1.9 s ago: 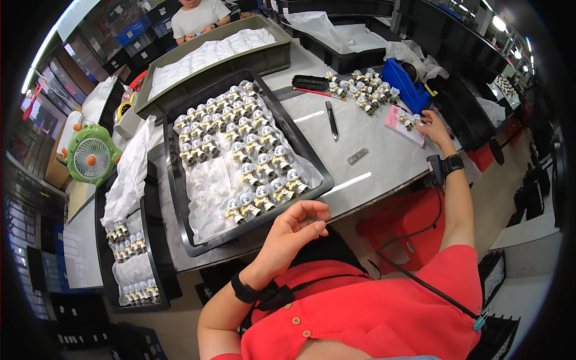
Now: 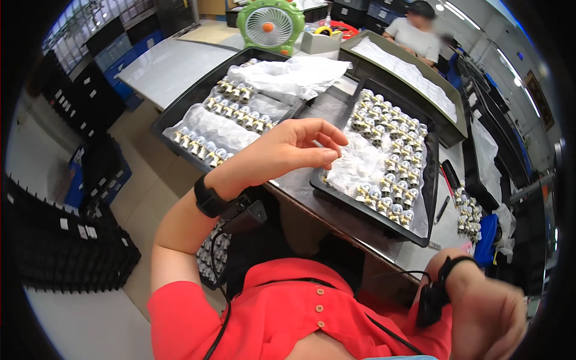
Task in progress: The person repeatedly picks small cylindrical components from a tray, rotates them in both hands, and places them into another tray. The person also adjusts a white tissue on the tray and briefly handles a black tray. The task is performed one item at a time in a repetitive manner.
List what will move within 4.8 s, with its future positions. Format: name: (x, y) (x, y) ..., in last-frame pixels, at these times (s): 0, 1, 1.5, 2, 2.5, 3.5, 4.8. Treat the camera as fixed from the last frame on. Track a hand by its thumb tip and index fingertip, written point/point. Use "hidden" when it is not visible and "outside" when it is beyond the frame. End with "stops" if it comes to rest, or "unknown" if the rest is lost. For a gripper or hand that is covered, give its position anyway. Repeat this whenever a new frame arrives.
small white-haired figurine: hidden hidden hidden hidden (376, 119) (367, 127) (367, 127)
left hand: (336, 153)/(344, 143) (348, 138)/(352, 137) (359, 156)/(365, 154) (357, 156)/(362, 153) (354, 130)/(353, 118) (366, 142)/(357, 127) (362, 131)/(362, 129)

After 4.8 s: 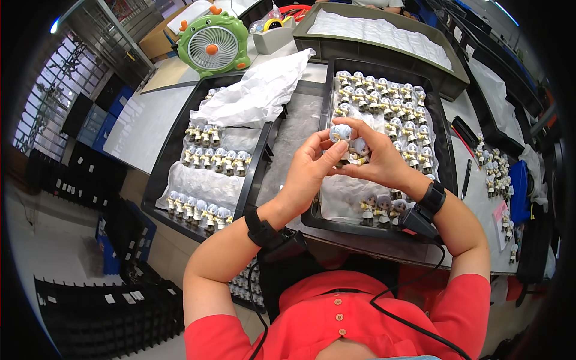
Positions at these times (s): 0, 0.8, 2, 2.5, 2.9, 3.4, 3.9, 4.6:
small white-haired figurine: (340, 140) (337, 138) (336, 136) (331, 141) stops
left hand: (339, 142)/(341, 133) (321, 130)/(335, 134) (318, 131)/(329, 119) (326, 130)/(335, 121) (330, 134)/(342, 127) (327, 131)/(335, 117) (313, 130)/(333, 114) (322, 133)/(326, 118)

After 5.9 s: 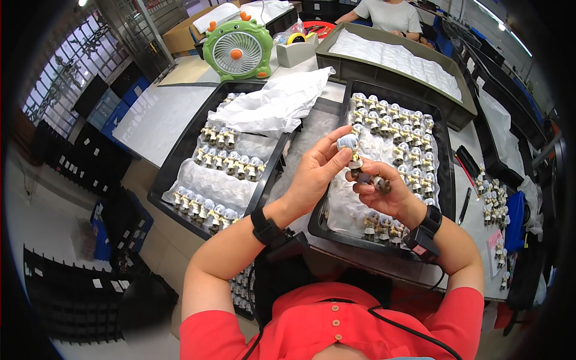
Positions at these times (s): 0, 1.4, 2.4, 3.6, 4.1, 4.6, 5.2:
small white-haired figurine: (351, 152) (354, 163) (248, 140) hidden (242, 136) stops
small white-haired figurine: (373, 182) (374, 187) (378, 173) (372, 172) (370, 160) (359, 170) (351, 167)
left hand: (347, 149)/(350, 128) (360, 175)/(359, 138) (253, 150)/(258, 135) (240, 133)/(242, 127) (292, 120)/(291, 109) (352, 164)/(356, 155) (337, 152)/(350, 146)
right hand: (367, 165)/(349, 159) (362, 170)/(355, 165) (368, 153)/(361, 150) (363, 157)/(356, 151) (360, 167)/(357, 143) (345, 190)/(348, 140) (345, 192)/(348, 144)

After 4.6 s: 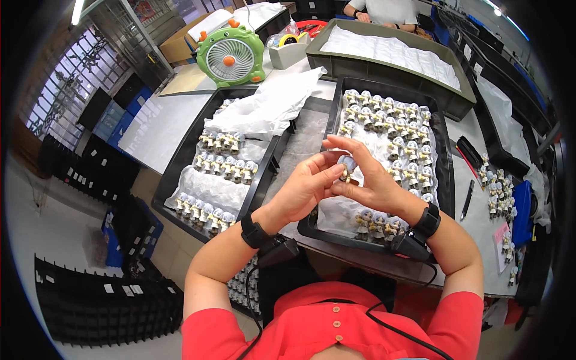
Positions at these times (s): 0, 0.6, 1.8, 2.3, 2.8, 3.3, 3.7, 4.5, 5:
small white-haired figurine: (347, 169) (334, 165) (334, 162) (332, 170) (331, 171) (333, 167) (331, 160) (330, 159) (238, 144)
left hand: (338, 164)/(345, 153) (322, 152)/(338, 145) (328, 155)/(338, 143) (339, 164)/(348, 154) (329, 167)/(350, 150) (324, 154)/(348, 149) (317, 147)/(343, 144) (334, 156)/(343, 145) (243, 149)/(242, 138)
right hand: (333, 190)/(332, 140) (335, 191)/(334, 143) (335, 188)/(335, 141) (332, 193)/(329, 150) (332, 199)/(332, 139) (330, 198)/(335, 138) (335, 191)/(336, 140) (341, 185)/(339, 139) (344, 169)/(344, 128)

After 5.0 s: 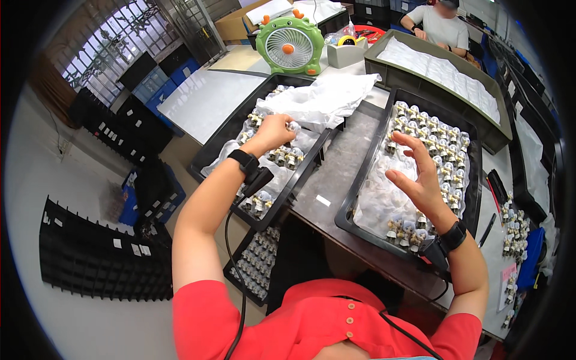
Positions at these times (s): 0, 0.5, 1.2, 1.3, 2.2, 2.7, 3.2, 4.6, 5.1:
small white-haired figurine: (392, 143) (392, 143) (392, 143) (392, 143) (392, 143) (392, 143) (392, 143) (385, 159) (380, 159)
left hand: (292, 134)/(292, 124) (297, 132)/(295, 121) (314, 76)/(314, 68) (322, 63)/(321, 57) (323, 54)/(320, 51) (325, 55)/(325, 53) (341, 78)/(349, 67) (382, 155)/(388, 142) (375, 146)/(382, 139)
right hand: (390, 173)/(397, 135) (395, 170)/(398, 139) (396, 170)/(396, 151) (397, 171)/(398, 151) (387, 181)/(386, 160) (389, 174)/(388, 154) (419, 141)/(416, 133) (385, 168)/(390, 136) (377, 180)/(390, 125)

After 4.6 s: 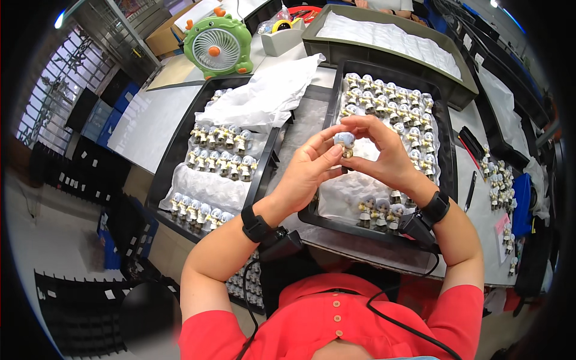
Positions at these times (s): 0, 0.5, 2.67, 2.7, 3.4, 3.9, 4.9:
left hand: (340, 146)/(344, 128) (329, 137)/(336, 125) (346, 168)/(341, 159) (347, 170)/(343, 162) (337, 155)/(329, 144) (323, 138)/(327, 132) (317, 129)/(344, 128)
right hand: (346, 158)/(344, 122) (341, 174)/(342, 110) (340, 165)/(351, 117) (341, 165)/(351, 118) (337, 169)/(344, 117) (341, 168)/(347, 117) (338, 173)/(340, 121)

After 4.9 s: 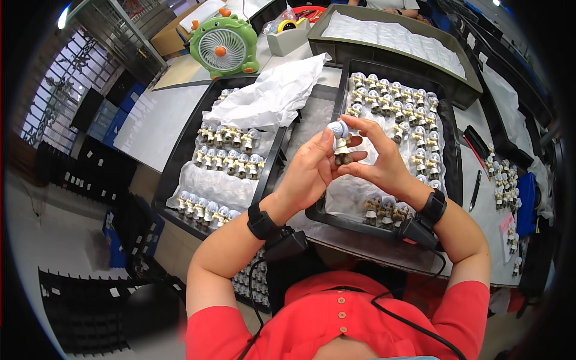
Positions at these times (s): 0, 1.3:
small white-haired figurine: (340, 142) (330, 130)
left hand: (324, 127)/(350, 127) (330, 131)/(322, 106)
right hand: (344, 171)/(346, 119) (352, 154)/(354, 137)

